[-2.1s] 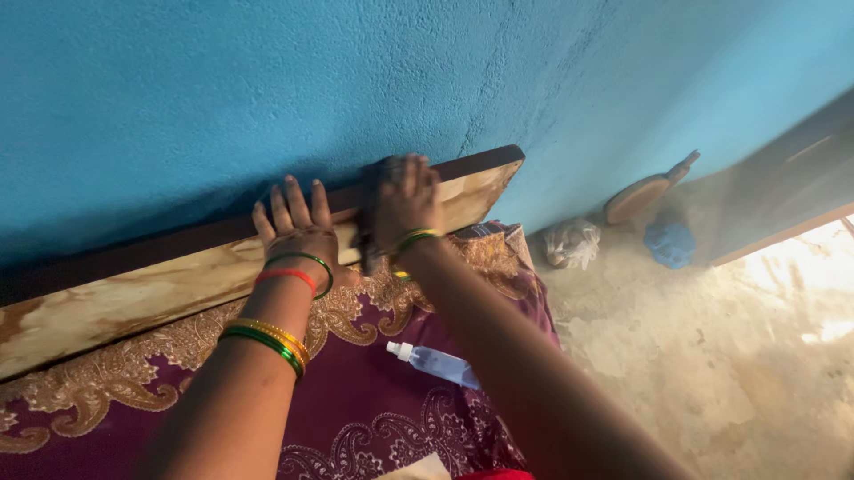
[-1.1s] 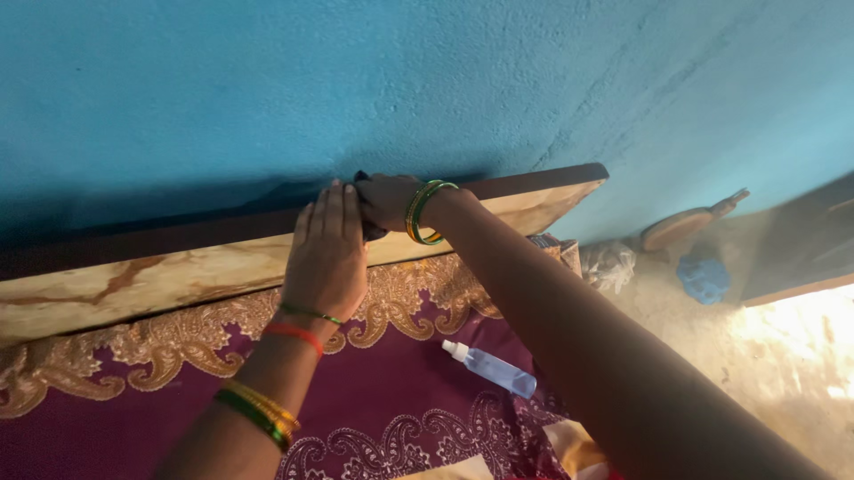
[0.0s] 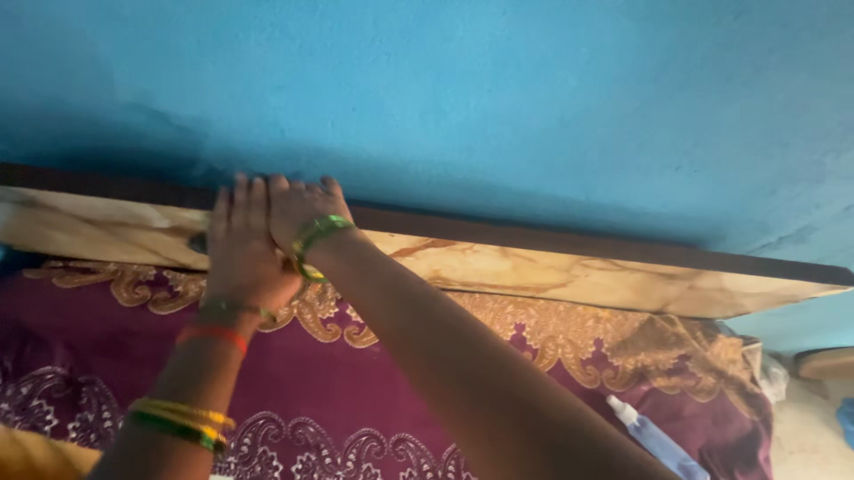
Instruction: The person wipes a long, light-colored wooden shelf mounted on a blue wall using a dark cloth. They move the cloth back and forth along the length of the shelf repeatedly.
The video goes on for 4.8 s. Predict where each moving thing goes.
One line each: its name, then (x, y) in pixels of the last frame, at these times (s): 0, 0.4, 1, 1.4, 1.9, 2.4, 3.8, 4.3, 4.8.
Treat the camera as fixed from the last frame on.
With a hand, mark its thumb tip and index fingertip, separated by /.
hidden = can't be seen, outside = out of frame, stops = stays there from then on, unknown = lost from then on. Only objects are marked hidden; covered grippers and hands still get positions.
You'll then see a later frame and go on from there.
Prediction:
dark cleaning cloth: (203, 241) (311, 213) (20, 130) outside (137, 142) outside outside (204, 172) (381, 204)
left hand: (316, 252)/(277, 174) (322, 241)/(315, 200) (19, 129)/outside outside (139, 172)/(117, 134) outside outside (233, 176)/(221, 149) (385, 221)/(406, 204)
right hand: (277, 214)/(282, 187) (324, 228)/(316, 146) (131, 228)/(162, 149) (110, 248)/(132, 147) (183, 243)/(165, 156) (23, 251)/(36, 127) (193, 265)/(203, 156) (252, 263)/(242, 173) (413, 227)/(382, 183)

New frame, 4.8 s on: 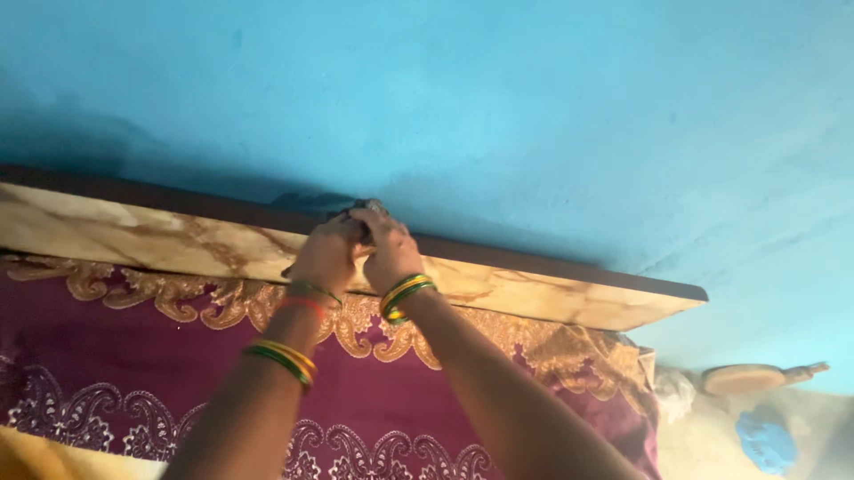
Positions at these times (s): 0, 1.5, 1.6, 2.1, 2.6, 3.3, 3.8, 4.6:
dark cleaning cloth: (355, 224) hidden hidden (426, 262) (393, 262) (524, 266) (486, 253) (520, 272)
left hand: (358, 239)/(377, 225) (303, 295)/(270, 202) (301, 293)/(270, 202) (299, 294)/(271, 206) (293, 295)/(271, 207) (460, 286)/(471, 221) (464, 290)/(471, 227) (462, 308)/(468, 231)
right hand: (381, 245)/(357, 206) (330, 243)/(329, 199) (313, 240)/(312, 195) (419, 267)/(419, 222) (388, 280)/(379, 226) (510, 284)/(526, 239) (479, 262)/(494, 241) (514, 270)/(524, 243)

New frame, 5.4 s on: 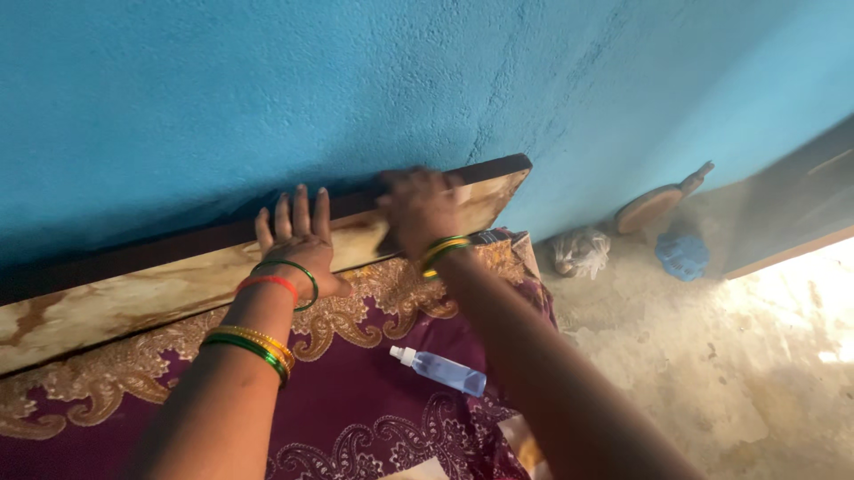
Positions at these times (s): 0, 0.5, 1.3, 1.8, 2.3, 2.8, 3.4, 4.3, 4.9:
dark cleaning cloth: (396, 213) (361, 219) (387, 221) (353, 218) (441, 194) (437, 196) (439, 177) (287, 199) (300, 214)
left hand: (351, 294)/(317, 188) (355, 296)/(325, 191) (372, 291)/(334, 191) (342, 281)/(301, 182) (330, 279)/(291, 184) (320, 276)/(286, 191) (336, 267)/(300, 178) (274, 256)/(261, 188) (213, 270)/(160, 209)
right hand: (384, 201)/(389, 173) (353, 201)/(359, 176) (376, 203)/(379, 181) (338, 190)/(341, 169) (430, 159)/(439, 150) (425, 162)/(432, 153) (417, 157)/(431, 144) (306, 210)/(281, 170) (313, 240)/(282, 185)

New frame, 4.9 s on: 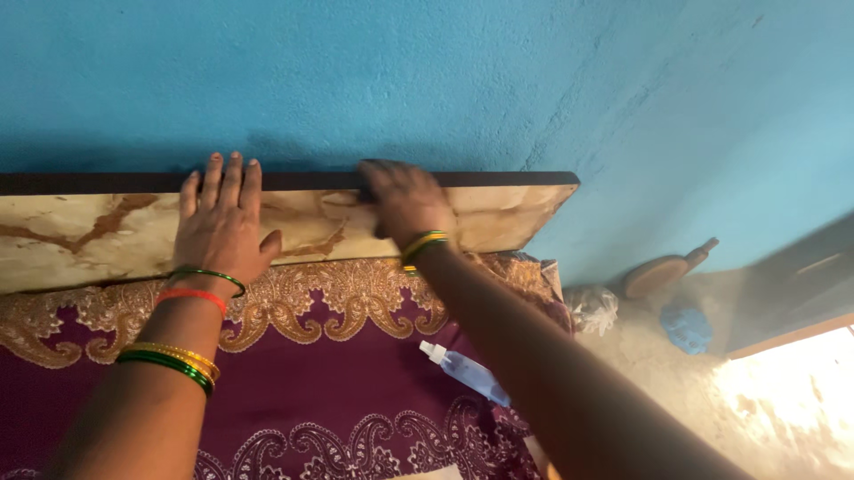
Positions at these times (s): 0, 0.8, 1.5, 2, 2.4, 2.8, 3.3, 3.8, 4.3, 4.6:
dark cleaning cloth: (375, 197) (290, 228) (283, 252) (478, 158) (438, 186) (471, 181) (475, 189) (503, 186) (334, 187) (121, 181)
left hand: (279, 233)/(251, 160) (104, 247)/(1, 178) (184, 242)/(180, 161) (382, 210)/(392, 160) (362, 217)/(368, 157) (367, 217)/(366, 155) (365, 224)/(368, 159) (368, 235)/(358, 163) (308, 244)/(306, 175) (85, 245)/(71, 174)
right hand: (379, 226)/(368, 166) (350, 240)/(286, 254) (340, 267)/(281, 273) (479, 185)/(475, 141) (436, 194)/(440, 152) (461, 192)/(469, 150) (471, 191)/(481, 163) (495, 193)/(501, 159) (327, 228)/(326, 158) (121, 210)/(101, 146)

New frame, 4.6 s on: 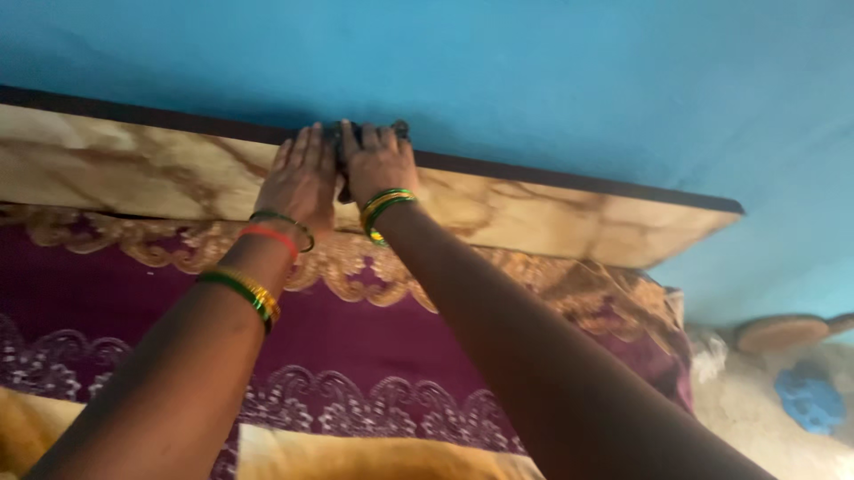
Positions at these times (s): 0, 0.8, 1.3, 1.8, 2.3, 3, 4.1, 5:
dark cleaning cloth: (354, 147) (294, 150) (105, 92) (101, 132) outside outside outside outside
left hand: (320, 191)/(324, 136) (262, 206)/(263, 147) (105, 158)/(45, 86) (68, 129)/(50, 67) outside outside outside outside
right hand: (348, 169)/(348, 119) (318, 178)/(278, 119) (89, 136)/(66, 72) (113, 135)/(67, 75) outside outside outside outside

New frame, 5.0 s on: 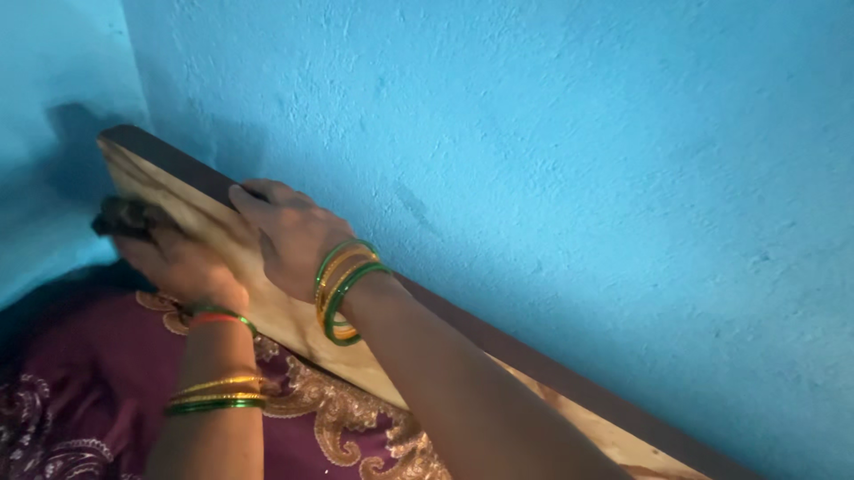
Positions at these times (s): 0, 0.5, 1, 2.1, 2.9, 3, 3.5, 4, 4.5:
dark cleaning cloth: (129, 219) (268, 291) (278, 352) (354, 313) (383, 378) (374, 347) (381, 374) (468, 312) (501, 377)
left hand: (147, 215)/(126, 198) (338, 298)/(243, 290) (289, 334)/(258, 323) (392, 349)/(398, 307) (471, 374)/(396, 363) (485, 361)/(410, 334) (413, 370)/(375, 350) (531, 371)/(469, 323) (416, 391)/(441, 336)
right hand: (269, 228)/(239, 189) (249, 232)/(232, 192) (305, 253)/(303, 226) (353, 328)/(385, 257) (358, 332)/(387, 267) (374, 334)/(397, 267) (424, 302)/(418, 267) (472, 358)/(465, 297) (527, 403)/(521, 340)

